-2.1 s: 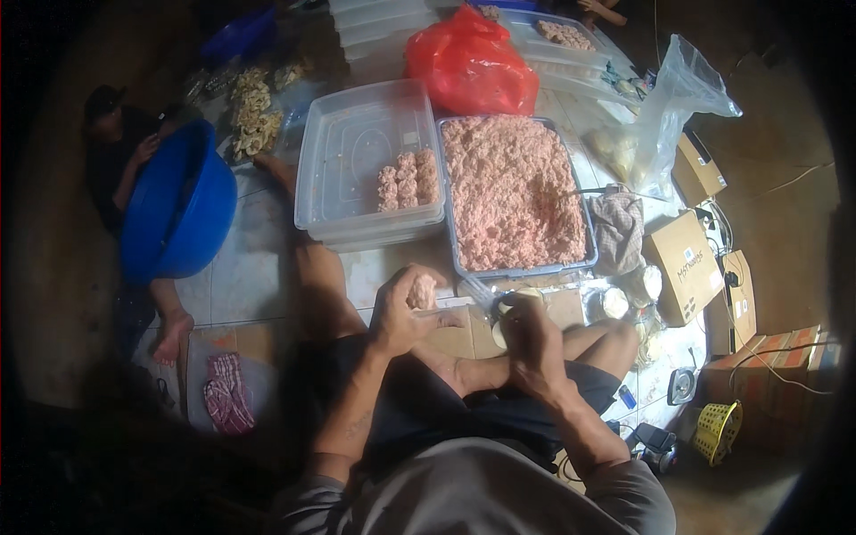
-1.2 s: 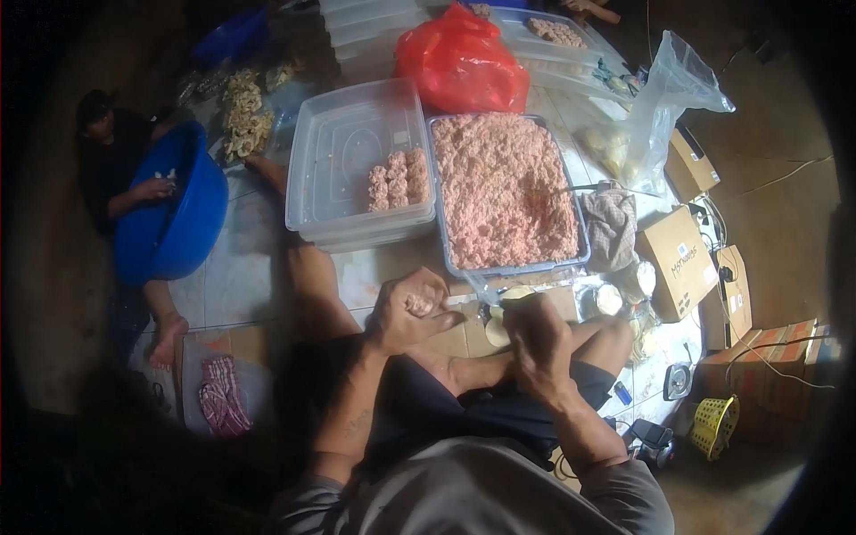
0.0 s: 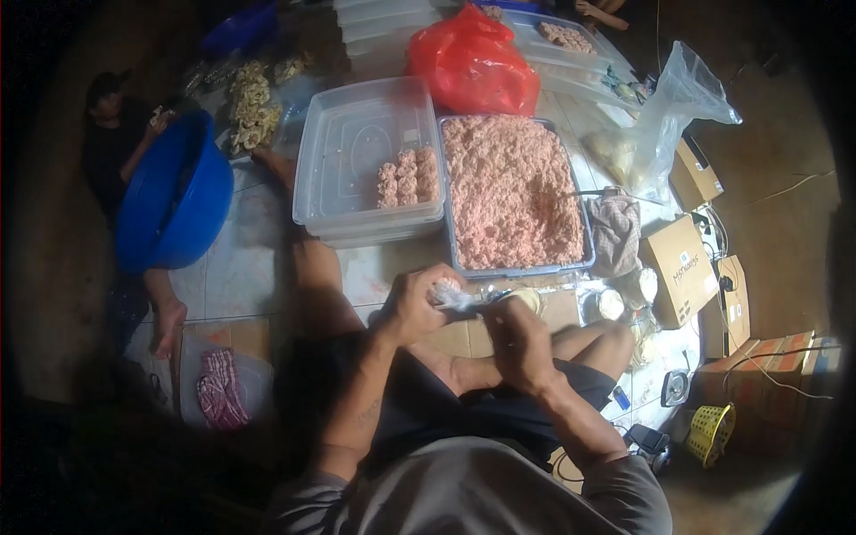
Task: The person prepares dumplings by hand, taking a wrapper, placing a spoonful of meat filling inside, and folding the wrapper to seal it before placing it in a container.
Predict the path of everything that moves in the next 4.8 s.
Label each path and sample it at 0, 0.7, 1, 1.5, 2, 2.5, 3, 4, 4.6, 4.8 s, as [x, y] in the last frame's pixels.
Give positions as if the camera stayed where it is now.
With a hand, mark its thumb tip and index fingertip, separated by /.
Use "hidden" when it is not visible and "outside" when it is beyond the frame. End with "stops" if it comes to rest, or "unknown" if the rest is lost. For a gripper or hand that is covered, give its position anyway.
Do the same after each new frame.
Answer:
metal fork: [465, 304] [536, 296] [552, 300] [545, 233] hidden hidden hidden hidden [513, 248] [530, 250]
meat dumpling in a round wrapper: [443, 293] [355, 138] [382, 151] [388, 157] stops
meat dumpling in a round wrapper: hidden hidden hidden hidden hidden hidden hidden [500, 319] [484, 305] [483, 313]
left hand: [453, 314]/[455, 290] [380, 149]/[367, 140] [401, 138]/[380, 151] [419, 183]/[410, 179] [522, 337]/[529, 319] [519, 321]/[522, 309] [518, 323]/[510, 312] [507, 328]/[505, 309] [497, 324]/[504, 311] [486, 305]/[491, 298]
right hand: [497, 320]/[494, 312] [549, 306]/[549, 308] [563, 309]/[561, 310] [564, 250]/[564, 246] [499, 213]/[503, 217] [517, 188]/[518, 197] [496, 208]/[499, 214] [545, 234]/[546, 233] [528, 253]/[528, 252] [538, 260]/[537, 249]

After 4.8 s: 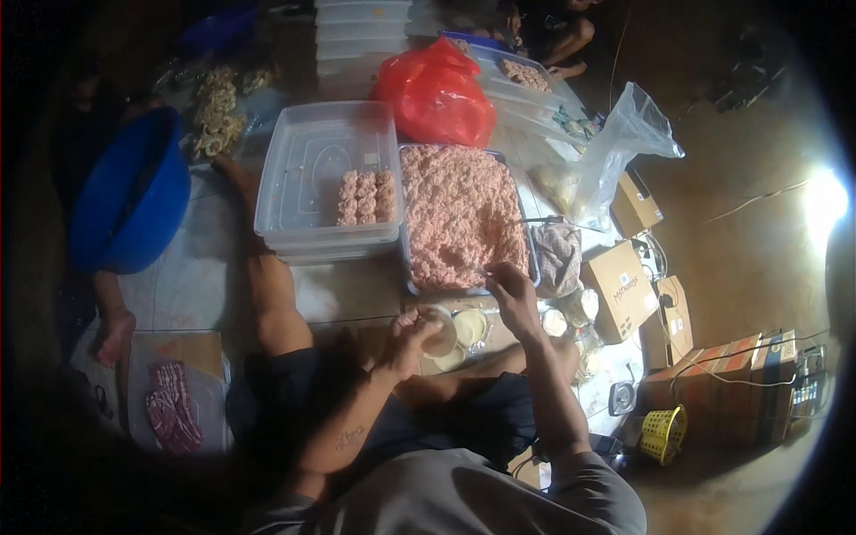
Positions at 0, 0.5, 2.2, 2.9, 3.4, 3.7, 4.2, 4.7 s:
metal fork: [480, 272] [459, 284] [452, 294] [442, 287] [483, 303] [440, 313] [429, 319] [436, 311]
meat dumpling in a round wrapper: [436, 330] [445, 269] [421, 312] [420, 296] [408, 295] [405, 300] [395, 312] [395, 314]
left hand: [439, 323]/[443, 316] [383, 246]/[440, 241] [378, 264]/[444, 279] [383, 261]/[441, 259] [366, 264]/[428, 261] [362, 271]/[425, 270] [361, 269]/[431, 289] [358, 274]/[426, 284]
right hand: [488, 281]/[487, 271] [468, 300]/[464, 293] [471, 307]/[470, 303] [467, 295]/[466, 292] [501, 315]/[496, 312] [455, 332]/[451, 330] [461, 333]/[443, 319] [458, 332]/[451, 321]

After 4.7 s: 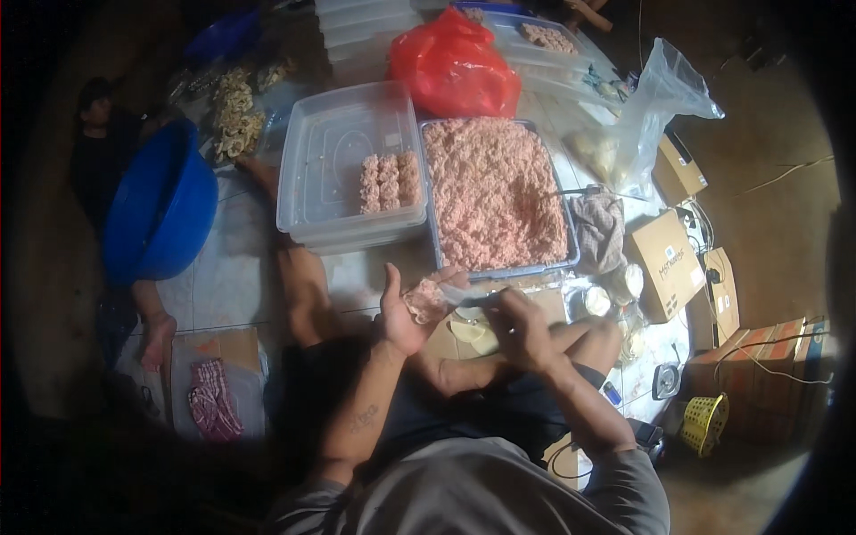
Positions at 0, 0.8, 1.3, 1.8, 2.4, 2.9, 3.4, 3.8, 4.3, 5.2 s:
metal fork: [465, 297] [457, 299] [455, 310] [448, 310] [465, 288] [475, 320] [467, 319] [482, 302] [482, 302] [452, 303]
meat dumpling in a round wrapper: [425, 301] [433, 298] [407, 298] [409, 299] [436, 324] [436, 289] [428, 287] [414, 294] [409, 298] [426, 291]
left hand: [384, 263]/[456, 268] [365, 267]/[433, 264] [364, 275]/[422, 262] [373, 272]/[431, 271] [433, 310]/[442, 290] [456, 302]/[451, 290] [463, 306]/[448, 289] [453, 312]/[432, 282] [444, 304]/[428, 281] [469, 308]/[441, 287]
right hand: [490, 317]/[482, 307] [489, 315]/[482, 304] [480, 329]/[469, 313] [475, 334]/[463, 316] [449, 324]/[440, 308] [492, 320]/[482, 325] [488, 329]/[478, 331] [490, 322]/[482, 322] [486, 319]/[477, 319] [481, 316]/[476, 313]

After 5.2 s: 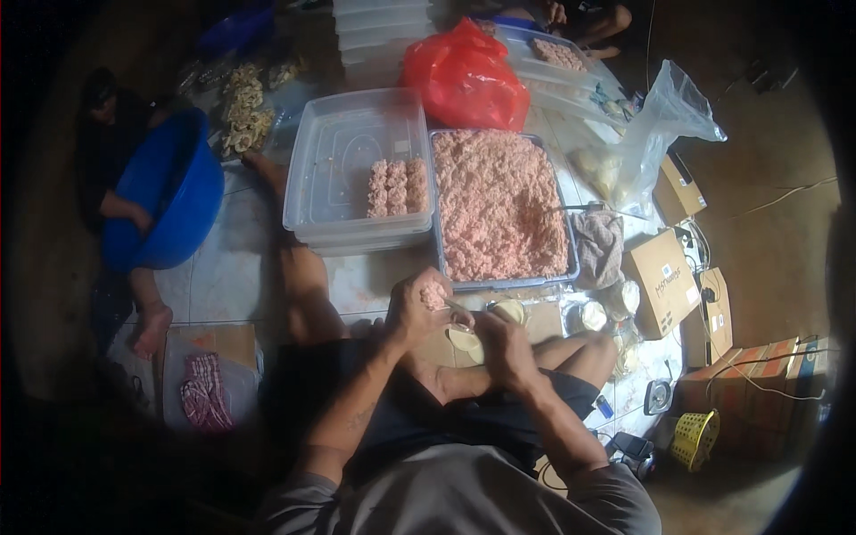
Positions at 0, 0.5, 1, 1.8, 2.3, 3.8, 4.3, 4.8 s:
metal fork: [457, 309] [484, 295] [511, 272] [474, 312] [459, 315] [462, 319] [500, 314] hidden
meat dumpling in a round wrapper: [433, 296] [436, 300] [420, 305] [432, 295] [440, 303] [430, 318] [429, 298] [346, 188]
left hand: [475, 315]/[448, 292] [457, 317]/[447, 298] [456, 319]/[434, 306] [455, 317]/[448, 291] [468, 319]/[455, 295] [461, 332]/[453, 311] [452, 321]/[443, 288] [357, 202]/[347, 188]
right hand: [486, 324]/[480, 321] [501, 309]/[501, 301] [527, 287]/[518, 279] [498, 319]/[497, 319] [494, 326]/[493, 325] [489, 338]/[488, 333] [515, 328]/[515, 321] [570, 322]/[571, 320]

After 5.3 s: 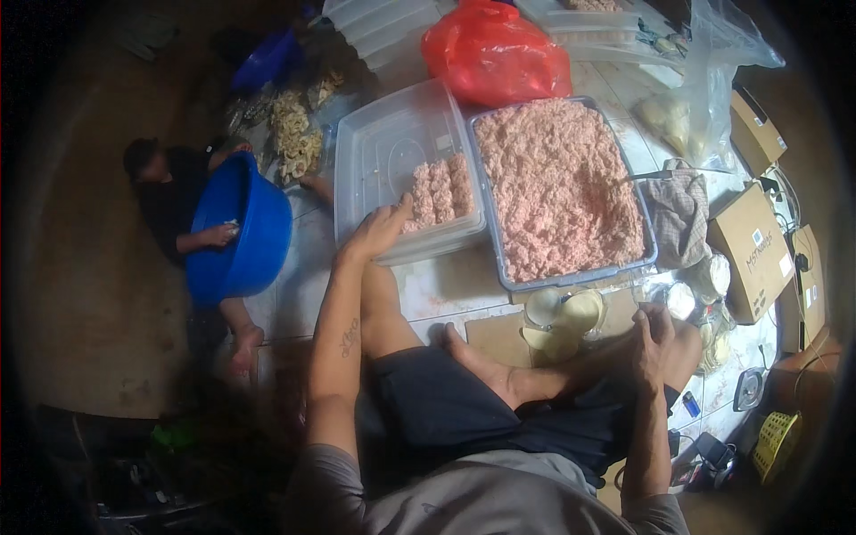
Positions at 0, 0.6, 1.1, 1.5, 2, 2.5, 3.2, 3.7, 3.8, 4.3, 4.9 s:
metal fork: hidden [628, 296] [636, 291] [636, 291] [637, 292] [637, 293] [633, 292] [630, 292] [646, 296] [598, 198] [594, 220]
left hand: [410, 195]/[408, 218] [447, 145]/[432, 172] [486, 196]/[459, 150] [647, 401]/[648, 338] [603, 429]/[627, 356] [573, 447]/[617, 363] [547, 435]/[582, 352] [488, 420]/[510, 344] [492, 380]/[504, 313] [546, 333]/[544, 310] [557, 334]/[559, 318]
right hand: [642, 312]/[642, 313] [634, 310]/[634, 309] [631, 308]/[632, 306] [635, 308]/[636, 305] [636, 309]/[637, 307] [640, 310]/[641, 306] [632, 308]/[634, 306] [636, 308]/[636, 304] [646, 311]/[645, 307] [617, 207]/[614, 204] [609, 239]/[605, 236]

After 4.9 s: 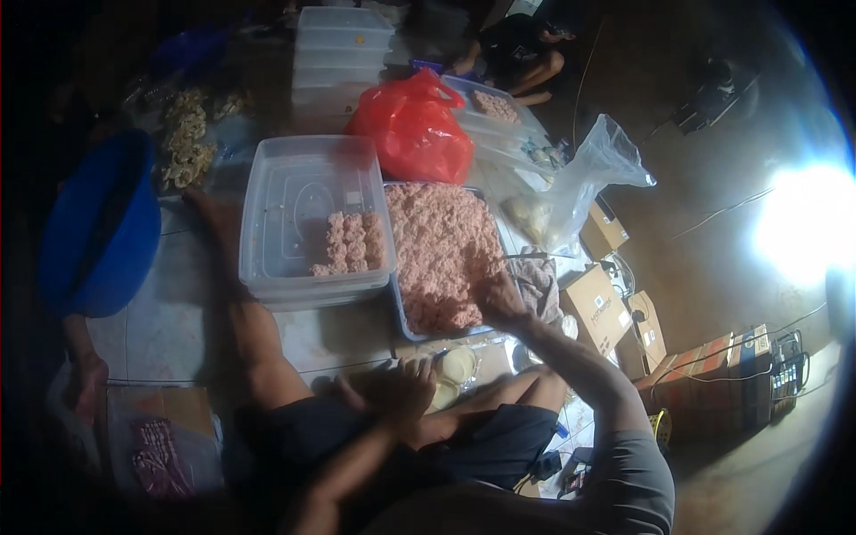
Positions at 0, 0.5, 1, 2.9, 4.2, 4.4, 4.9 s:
metal fork: [473, 283] [467, 297] hidden [428, 360] [404, 360] [409, 352] [409, 347]
meat dumpling in a round wrapper: hidden [415, 373] [425, 373] [391, 347] [372, 355] [383, 350] [391, 352]
left hand: [431, 384]/[431, 370] [427, 379]/[415, 378] [428, 363]/[420, 362] [338, 320]/[395, 307] [327, 335]/[379, 315] [337, 332]/[389, 317] [339, 338]/[397, 329]
right hand: [480, 300]/[476, 298] [484, 294]/[484, 296] [477, 284]/[476, 287] [457, 373]/[447, 363] [430, 379]/[426, 367] [435, 379]/[429, 362] [438, 374]/[435, 356]

